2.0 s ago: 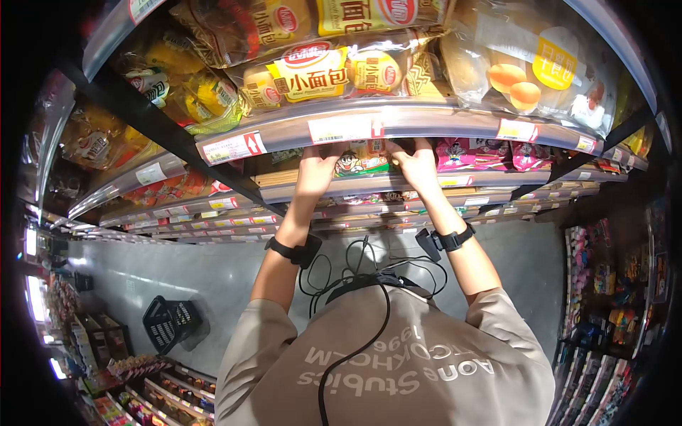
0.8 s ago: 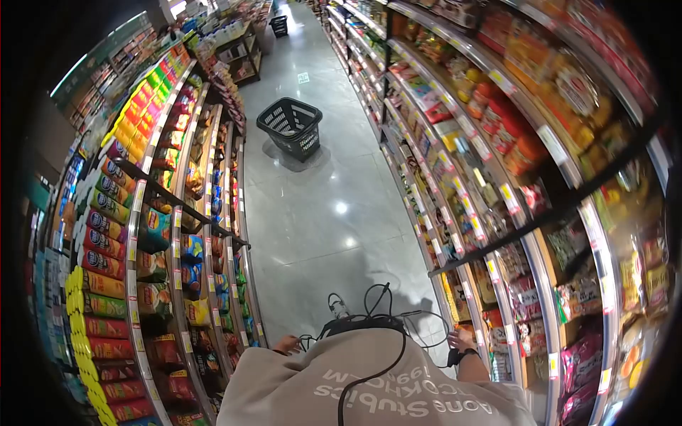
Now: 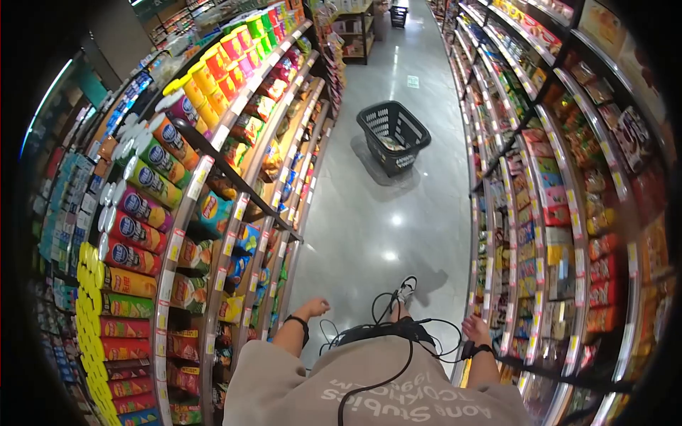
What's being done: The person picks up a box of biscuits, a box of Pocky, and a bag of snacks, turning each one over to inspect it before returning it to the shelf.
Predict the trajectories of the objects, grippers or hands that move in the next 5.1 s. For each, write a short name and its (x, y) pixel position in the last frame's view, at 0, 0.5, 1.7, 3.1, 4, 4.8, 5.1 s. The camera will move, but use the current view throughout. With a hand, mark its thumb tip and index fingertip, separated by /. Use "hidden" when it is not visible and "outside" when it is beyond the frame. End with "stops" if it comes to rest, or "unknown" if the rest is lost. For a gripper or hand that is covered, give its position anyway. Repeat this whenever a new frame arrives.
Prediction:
white and green bean snack bag: hidden hidden (385, 153) (385, 153) (385, 152) (407, 108) (418, 78)
left hand: (330, 308)/(327, 306) (336, 260)/(333, 262) (404, 149)/(405, 152) (372, 126)/(362, 123) (373, 133)/(364, 133) (387, 89)/(384, 87) (416, 65)/(429, 61)
right hand: (473, 314)/(470, 315) (466, 222)/(463, 224) (462, 165)/(463, 169) (411, 138)/(410, 141) (391, 145)/(390, 149) (408, 98)/(408, 100) (422, 63)/(424, 63)

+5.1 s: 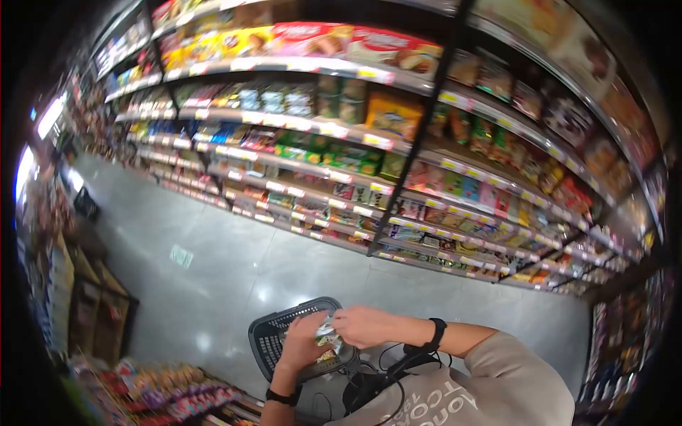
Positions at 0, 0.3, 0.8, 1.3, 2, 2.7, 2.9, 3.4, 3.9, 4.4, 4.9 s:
white and green bean snack bag: (328, 332) (405, 317) (531, 326) (594, 346) (604, 361) (604, 343) (612, 341) (622, 346) (615, 317) (623, 299) (619, 287)
left hand: (334, 344)/(326, 314) (424, 327)/(417, 311) (556, 340)/(551, 331) (571, 337)/(571, 322) (601, 316)/(599, 315) (608, 311)/(606, 313) (610, 306)/(609, 308) (612, 304)/(610, 306) (616, 293)/(615, 292) (624, 288)/(622, 286) (622, 278)/(621, 276)
right hand: (348, 337)/(346, 333) (449, 323)/(448, 310) (542, 352)/(540, 332) (599, 352)/(599, 344) (613, 359)/(611, 357) (615, 341)/(613, 338) (622, 336)/(620, 334) (629, 339)/(628, 337) (623, 319)/(622, 315) (630, 302)/(629, 297) (630, 291)/(627, 287)

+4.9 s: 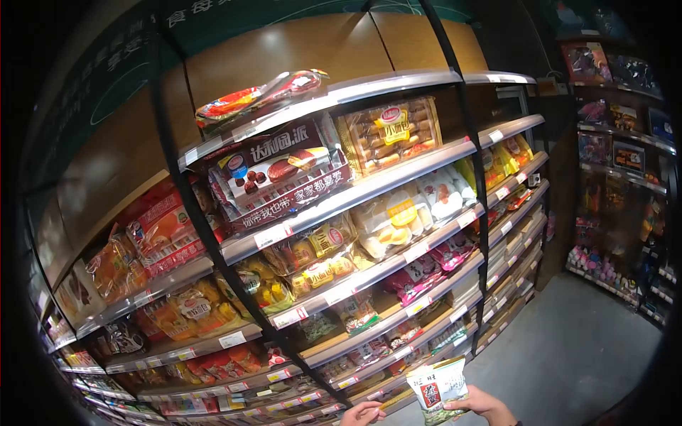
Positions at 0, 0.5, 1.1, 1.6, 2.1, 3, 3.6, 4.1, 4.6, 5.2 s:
white and green bean snack bag: (439, 391) (404, 351) (380, 348) (362, 349) (353, 358) (323, 373) (282, 387) stops
left hand: (377, 411)/(381, 404) (352, 382)/(356, 378) (340, 367)/(345, 361) (360, 362)/(359, 355) (355, 368)/(348, 361) (307, 373)/(317, 366) (286, 380)/(304, 381) (279, 388)/(304, 384) (282, 387)/(306, 382) (284, 381)/(307, 380)
right hand: (447, 404)/(438, 396) (398, 367)/(396, 356) (379, 363)/(377, 358) (379, 363)/(371, 357) (371, 366)/(364, 364) (369, 367)/(358, 360) (364, 369)/(355, 367) stops

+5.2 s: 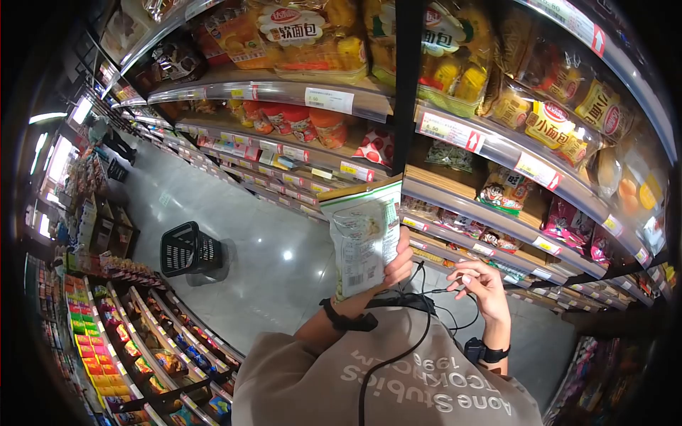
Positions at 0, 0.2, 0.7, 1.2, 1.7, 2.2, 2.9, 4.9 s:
white and green bean snack bag: (364, 236) (365, 237) (359, 239) (366, 239) (362, 248) (432, 237) (467, 186) hidden
left hand: (365, 225)/(399, 251) (370, 228)/(400, 253) (367, 233)/(396, 256) (372, 232)/(401, 256) (370, 238)/(400, 262) (422, 241)/(421, 229) (370, 324)/(390, 327) unknown
right hand: (464, 276)/(457, 266) (465, 278)/(457, 268) (463, 281)/(455, 271) (466, 283)/(459, 273) (466, 283)/(458, 272) (458, 291)/(466, 249) (476, 198)/(479, 189) unknown

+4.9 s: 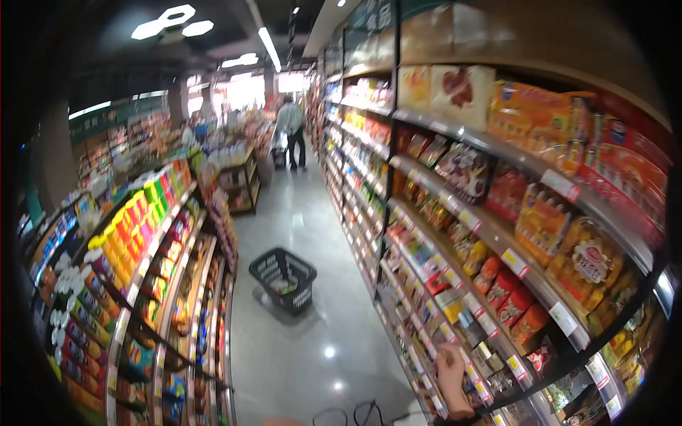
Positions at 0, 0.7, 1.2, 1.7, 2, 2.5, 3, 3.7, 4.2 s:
orange and yellow rice cracker bag: hidden hidden hidden hidden (273, 291) (273, 291) (273, 290) (278, 257) (287, 234)

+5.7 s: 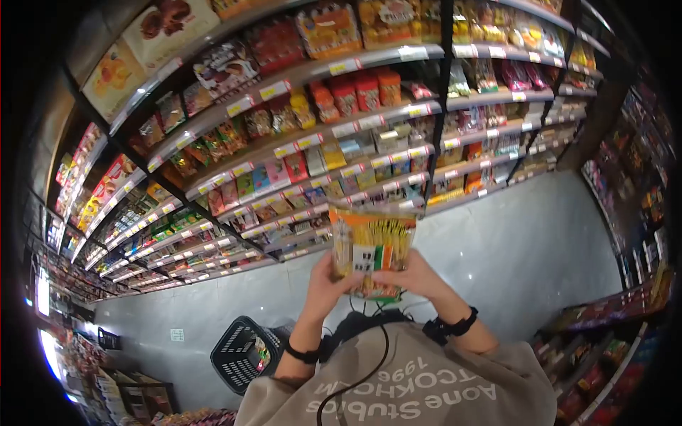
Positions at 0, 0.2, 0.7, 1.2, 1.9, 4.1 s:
orange and yellow rice cracker bag: (372, 251) (393, 239) (361, 224) (379, 229) (376, 225) hidden
left hand: (360, 274)/(352, 253) (381, 260)/(372, 236) (342, 243)/(337, 222) (292, 307)/(303, 307) (235, 314)/(240, 316) unknown
right hand: (375, 276)/(370, 260) (395, 263)/(393, 245) (356, 246)/(358, 229) (374, 247)/(377, 234) (372, 241)/(375, 230) unknown

